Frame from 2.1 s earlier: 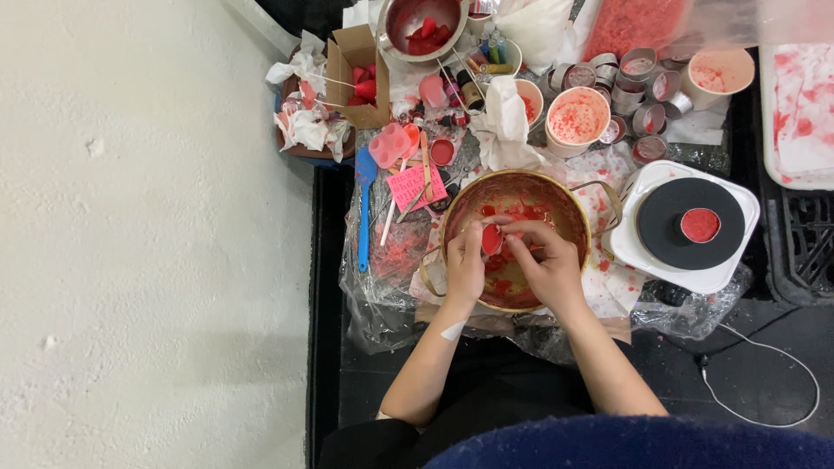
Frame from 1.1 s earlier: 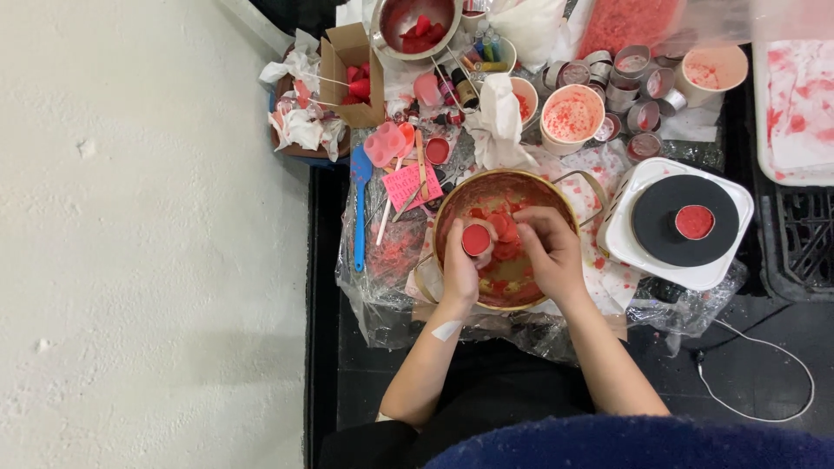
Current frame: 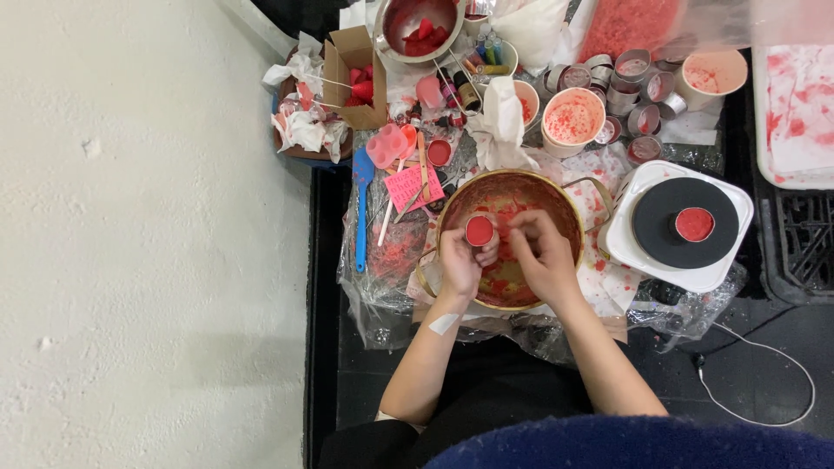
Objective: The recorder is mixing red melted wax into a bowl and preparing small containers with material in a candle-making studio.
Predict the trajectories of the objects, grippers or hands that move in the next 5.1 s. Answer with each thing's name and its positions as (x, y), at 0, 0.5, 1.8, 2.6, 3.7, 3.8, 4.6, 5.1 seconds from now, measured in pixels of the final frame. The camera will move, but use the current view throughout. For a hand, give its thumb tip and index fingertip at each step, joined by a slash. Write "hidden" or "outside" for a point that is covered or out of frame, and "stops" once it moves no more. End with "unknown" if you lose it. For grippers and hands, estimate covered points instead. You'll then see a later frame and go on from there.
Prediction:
small metal tealight tin with red wax: (480, 231) (473, 220) (481, 222) (487, 235) (488, 245) (489, 245) (488, 242) (485, 221)
left hand: (458, 220)/(493, 223) (455, 213)/(483, 218) (476, 221)/(485, 207) (469, 222)/(492, 224) (470, 220)/(497, 232) (473, 221)/(494, 233) (476, 217)/(490, 236) (471, 219)/(488, 215)
right hand: (515, 231)/(515, 220) (503, 237)/(504, 228) (507, 233)/(503, 222) (507, 236)/(505, 227) (508, 245)/(505, 235) (509, 246)/(505, 236) (526, 233)/(523, 224) (525, 226)/(521, 213)

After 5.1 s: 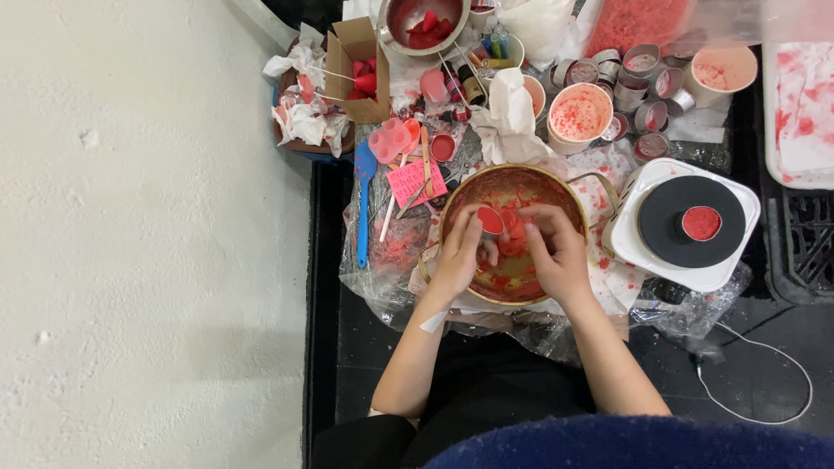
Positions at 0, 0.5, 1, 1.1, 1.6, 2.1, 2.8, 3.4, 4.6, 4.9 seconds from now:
small metal tealight tin with red wax: (489, 220) (495, 225) (489, 218) (488, 213) (491, 217) (481, 213) (491, 225) (494, 230) (480, 235) (475, 230)
left hand: (474, 219)/(492, 215) (502, 237)/(499, 210) (497, 237)/(484, 206) (489, 232)/(481, 207) (492, 235)/(486, 199) (480, 231)/(467, 204) (495, 244)/(484, 215) (492, 243)/(487, 216) (460, 226)/(486, 225) (453, 218)/(482, 212)
right hand: (529, 226)/(524, 213) (516, 232)/(512, 221) (516, 233)/(514, 220) (508, 239)/(505, 225) (512, 229)/(510, 215) (504, 240)/(502, 228) (515, 232)/(510, 220) (515, 237)/(511, 226) (512, 235)/(506, 223) (519, 229)/(514, 209)

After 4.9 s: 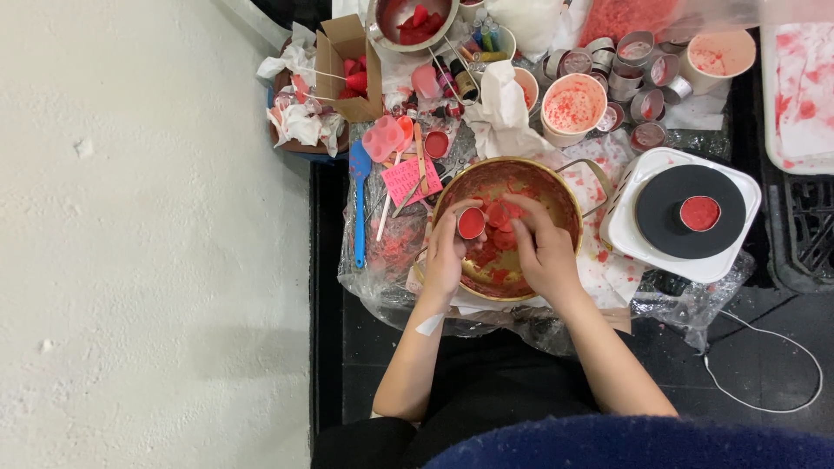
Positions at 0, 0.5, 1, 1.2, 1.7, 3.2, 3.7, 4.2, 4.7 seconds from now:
small metal tealight tin with red wax: (470, 224) (472, 222) (476, 235) (478, 238) (481, 249) (473, 230) (474, 230) (479, 235) (481, 240)
left hand: (448, 213)/(477, 205) (460, 221)/(477, 209) (457, 217)/(486, 223) (461, 219)/(488, 228) (474, 221)/(489, 248) (454, 209)/(488, 222) (458, 223)/(480, 220) (461, 225)/(482, 227) (462, 222)/(490, 234)
right hand: (514, 222)/(508, 202) (500, 234)/(496, 224) (502, 236)/(499, 228) (502, 238)/(500, 231) (504, 244)/(500, 239) (515, 227)/(512, 210) (498, 235)/(494, 224) (501, 237)/(497, 228) (505, 239)/(500, 230)

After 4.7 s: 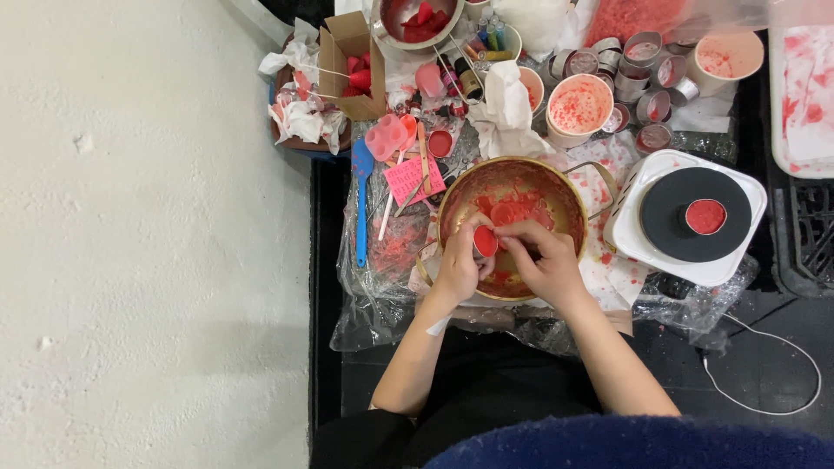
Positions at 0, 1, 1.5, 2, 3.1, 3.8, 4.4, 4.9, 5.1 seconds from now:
small metal tealight tin with red wax: (483, 241) (486, 230) (483, 213) (483, 212) (486, 217) (485, 217) (490, 223) (480, 230) (474, 224)
left hand: (465, 223)/(493, 235) (468, 207)/(489, 244) (497, 229)/(479, 192) (474, 215)/(474, 181) (496, 235)/(485, 199) (480, 223)/(486, 198) (474, 214)/(490, 204) (459, 208)/(490, 218) (450, 205)/(484, 217)
right hand: (508, 240)/(503, 231) (525, 223)/(511, 197) (524, 223)/(518, 198) (511, 225)/(504, 205) (513, 223)/(508, 215) (509, 223)/(507, 214) (511, 226)/(505, 217) (508, 231)/(504, 222) (507, 232)/(502, 222)

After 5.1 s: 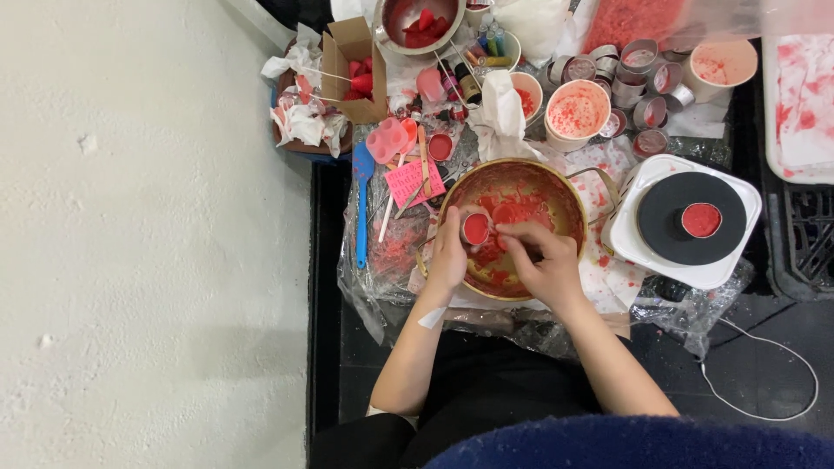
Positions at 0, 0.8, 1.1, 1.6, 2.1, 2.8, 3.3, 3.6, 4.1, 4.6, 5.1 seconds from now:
small metal tealight tin with red wax: (476, 228) (484, 243) (483, 238) (481, 218) (484, 228) (486, 236) (495, 218) (497, 217) (504, 231) (504, 219) (479, 219)
left hand: (452, 209)/(485, 221) (471, 223)/(492, 231) (464, 220)/(494, 229) (462, 213)/(484, 203) (465, 216)/(486, 214) (473, 210)/(491, 242) (494, 224)/(494, 206) (506, 238)/(492, 203) (513, 254)/(504, 216) (505, 238)/(489, 215) (496, 235)/(480, 203)
right hand: (509, 237)/(504, 227) (507, 241)/(501, 232) (507, 238)/(501, 227) (506, 234)/(502, 223) (507, 233)/(504, 223) (510, 236)/(506, 225) (531, 229)/(522, 193) (516, 227)/(518, 211) (525, 219)/(525, 215) (520, 221)/(518, 208) (527, 219)/(525, 203)

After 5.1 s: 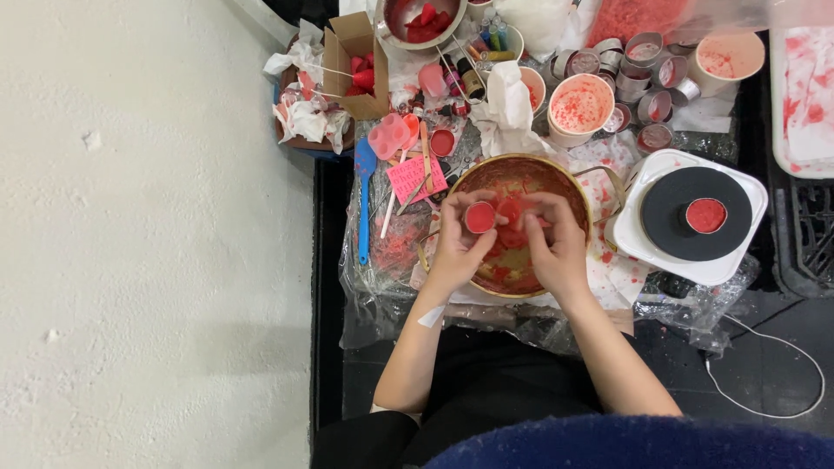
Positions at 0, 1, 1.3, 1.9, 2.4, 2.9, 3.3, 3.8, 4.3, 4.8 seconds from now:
small metal tealight tin with red wax: (480, 218) (482, 235) (482, 243) (482, 230) (484, 208) (469, 214) (476, 221) (480, 234) (482, 247) (477, 239)
left hand: (497, 234)/(480, 202) (473, 225)/(488, 218) (475, 234)/(490, 225) (461, 218)/(495, 217) (472, 216)/(476, 174) (446, 203)/(476, 199) (456, 204)/(482, 207) (463, 209)/(486, 221) (477, 221)/(496, 236) (469, 217)/(488, 229)
right hand: (527, 218)/(525, 201) (506, 236)/(501, 226) (507, 242)/(501, 234) (515, 232)/(508, 224) (529, 222)/(518, 188) (515, 229)/(504, 207) (505, 235)/(496, 224) (507, 236)/(499, 226) stops

